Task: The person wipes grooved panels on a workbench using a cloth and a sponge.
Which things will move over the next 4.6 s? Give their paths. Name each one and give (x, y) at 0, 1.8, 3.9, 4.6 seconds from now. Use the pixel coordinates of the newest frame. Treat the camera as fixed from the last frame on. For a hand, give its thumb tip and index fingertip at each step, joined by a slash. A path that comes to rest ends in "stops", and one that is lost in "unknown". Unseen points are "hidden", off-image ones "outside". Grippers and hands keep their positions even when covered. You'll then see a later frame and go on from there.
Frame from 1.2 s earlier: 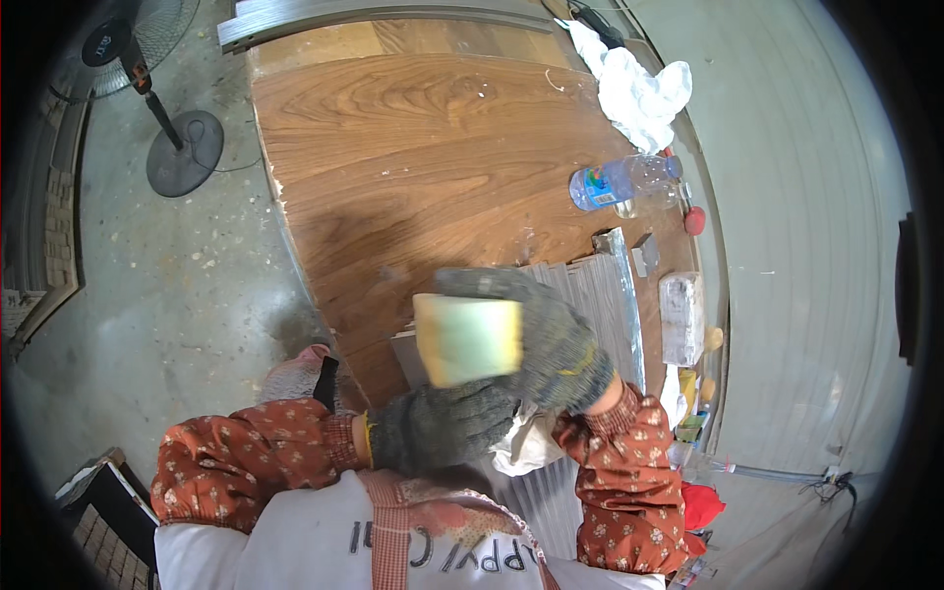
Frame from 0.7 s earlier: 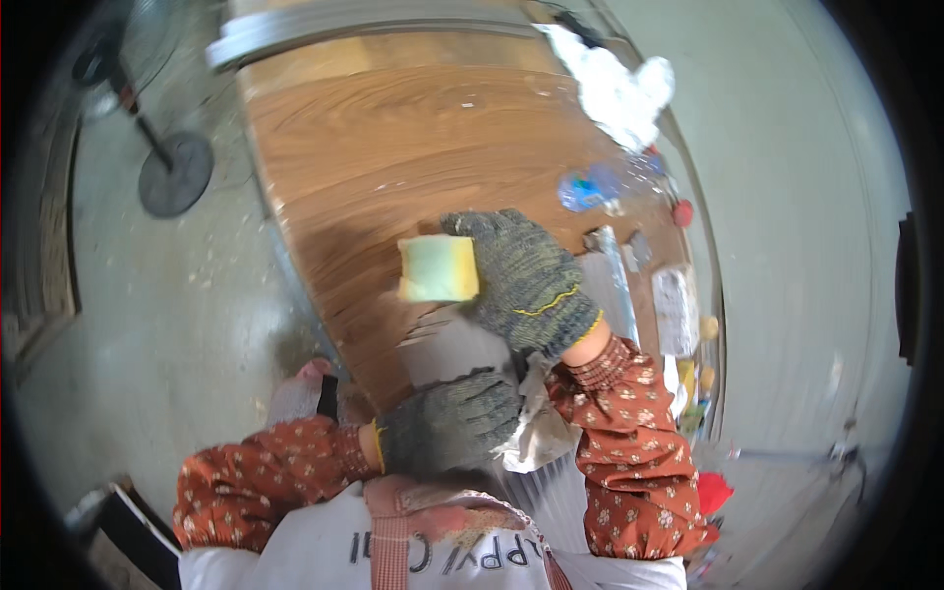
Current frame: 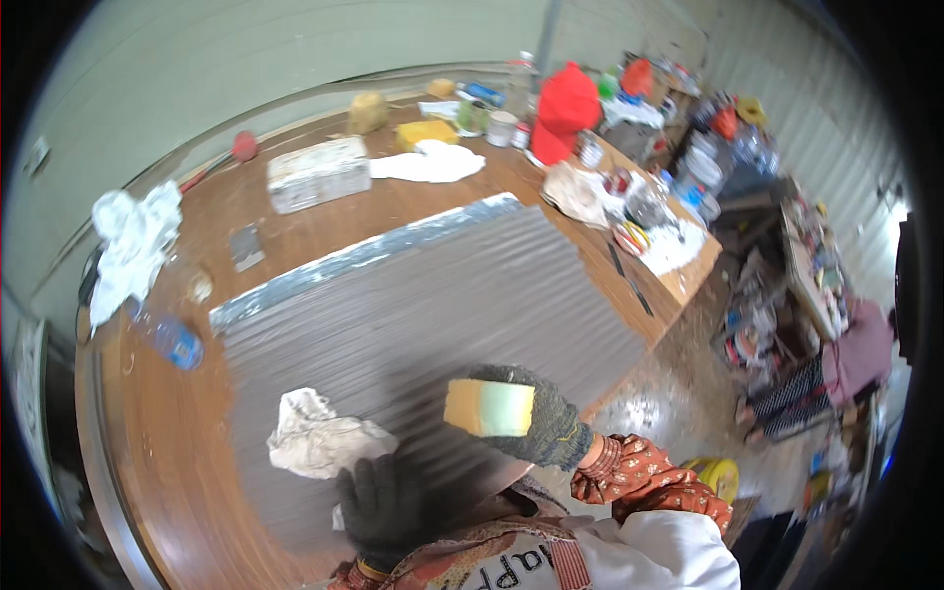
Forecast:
yellow-green sponge: (488, 407) (607, 281) (536, 258) (550, 243)
left hand: (417, 488)/(404, 466) (534, 409)/(499, 376) (539, 411)/(497, 386) (544, 400)/(508, 374)
right hand: (470, 429)/(464, 382) (604, 290)/(592, 275) (534, 270)/(522, 246) (551, 270)/(540, 247)

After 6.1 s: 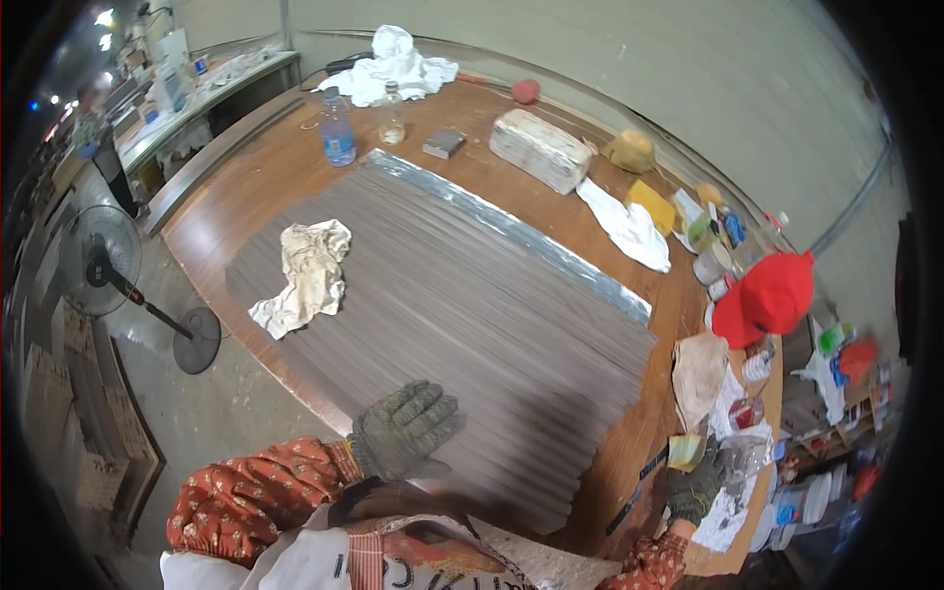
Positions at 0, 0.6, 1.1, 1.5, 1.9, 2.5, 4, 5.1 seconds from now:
stained off-white rag: (307, 274) (318, 252) (435, 279) (553, 374) (545, 353) (559, 259) (520, 259) (652, 339)
left hand: (446, 470)/(463, 419) (338, 298)/(334, 251) (407, 272)/(460, 284) (450, 241)/(463, 212) (452, 237)/(460, 210) (438, 225)/(445, 205) (442, 235)/(450, 215) (447, 227)/(453, 207)
right hand: (673, 474)/(715, 442) (529, 398)/(571, 347) (440, 308)/(463, 297) (522, 377)/(562, 365) (527, 374)/(556, 372) (558, 281)/(565, 282) (507, 285)/(524, 271) (647, 364)/(663, 368)

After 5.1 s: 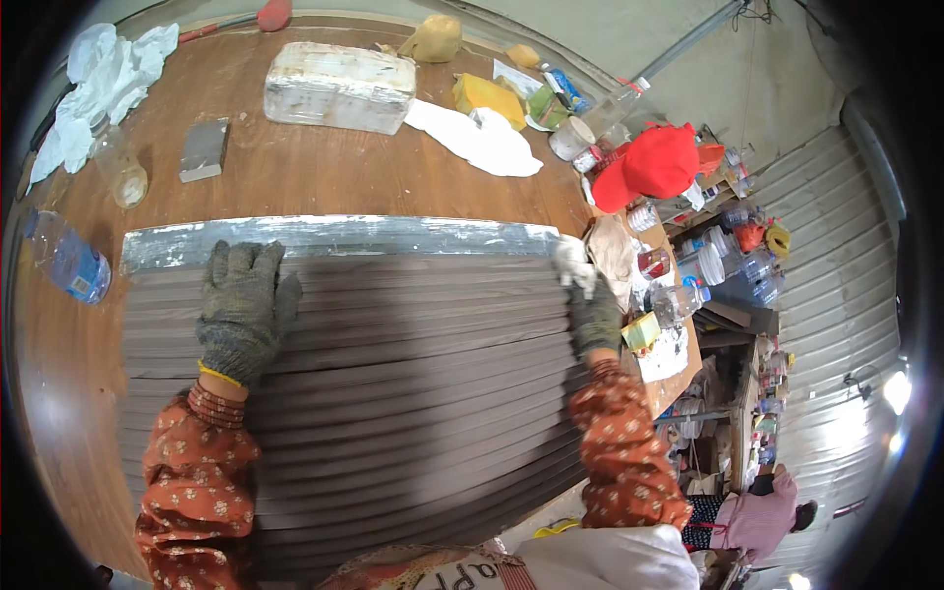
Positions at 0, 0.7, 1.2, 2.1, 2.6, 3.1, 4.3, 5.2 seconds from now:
stained off-white rag: (574, 264) (438, 315) (576, 300) (586, 329) (562, 351) (441, 383) (587, 380) (579, 408)
left hand: (293, 281)/(280, 247) (290, 275)/(276, 243) (289, 275)/(275, 242) (287, 275)/(271, 242) (353, 423)/(386, 373) (355, 420)/(377, 380) (370, 429)/(397, 381) (419, 551)/(449, 506)
right hand: (576, 287)/(587, 279) (443, 366)/(465, 324) (580, 322)/(589, 316) (582, 351)/(595, 346) (559, 378)/(581, 356) (433, 422)/(453, 384) (576, 400)/(593, 383) (561, 435)/(583, 416)

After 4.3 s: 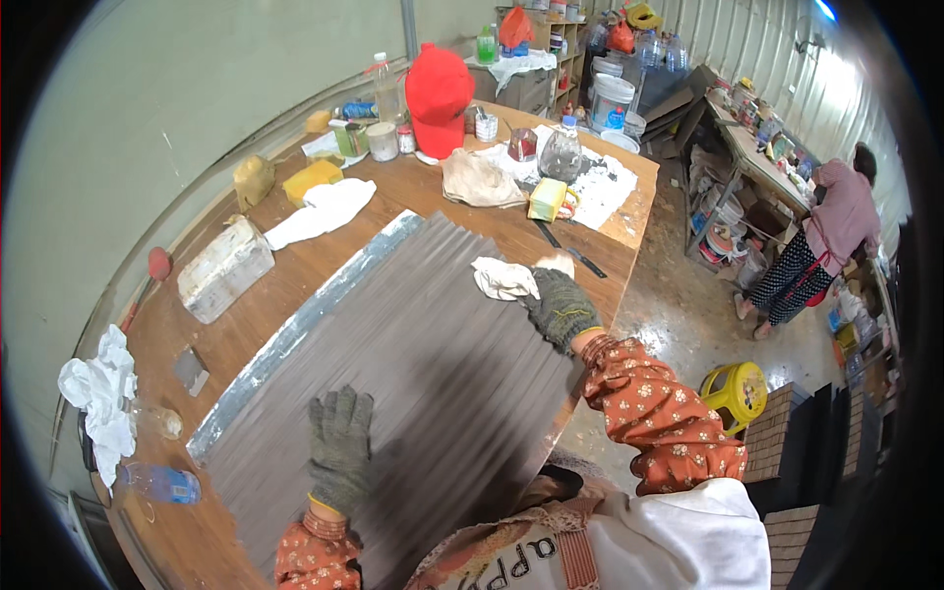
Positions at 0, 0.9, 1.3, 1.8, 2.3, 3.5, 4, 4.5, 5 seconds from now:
stained off-white rag: (519, 279) (524, 304) (506, 377) (515, 384) (557, 307) (396, 435) (339, 482) outside (311, 573)
left hand: (388, 444)/(365, 399) (482, 507)/(467, 455) (491, 507)/(476, 440) (492, 510)/(477, 447) (490, 517)/(471, 451) (450, 462)/(421, 444) (391, 493)/(357, 491) outside (357, 569)/(324, 583)
right hand: (524, 301)/(529, 276) (532, 336)/(534, 307) (535, 401)/(524, 370) (514, 419)/(516, 392) (568, 339)/(572, 302) (486, 433)/(442, 406) (487, 430)/(453, 420) (487, 430)/(443, 422) (487, 416)/(447, 415)

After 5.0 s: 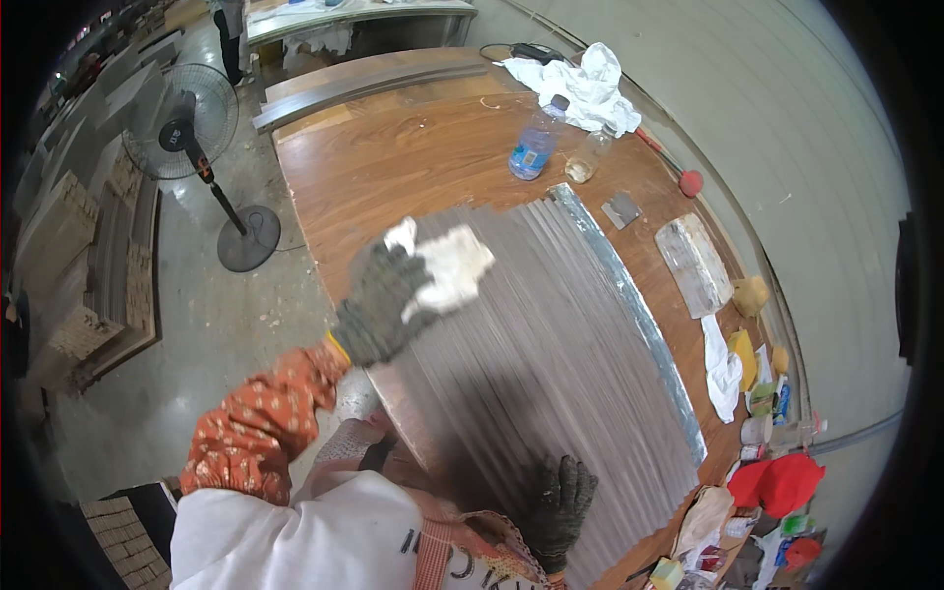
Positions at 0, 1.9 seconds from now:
stained off-white rag: (441, 268) (329, 243)
left hand: (428, 317)/(428, 277) (308, 267)/(298, 239)
right hand: (529, 495)/(548, 463) (684, 570)/(679, 566)

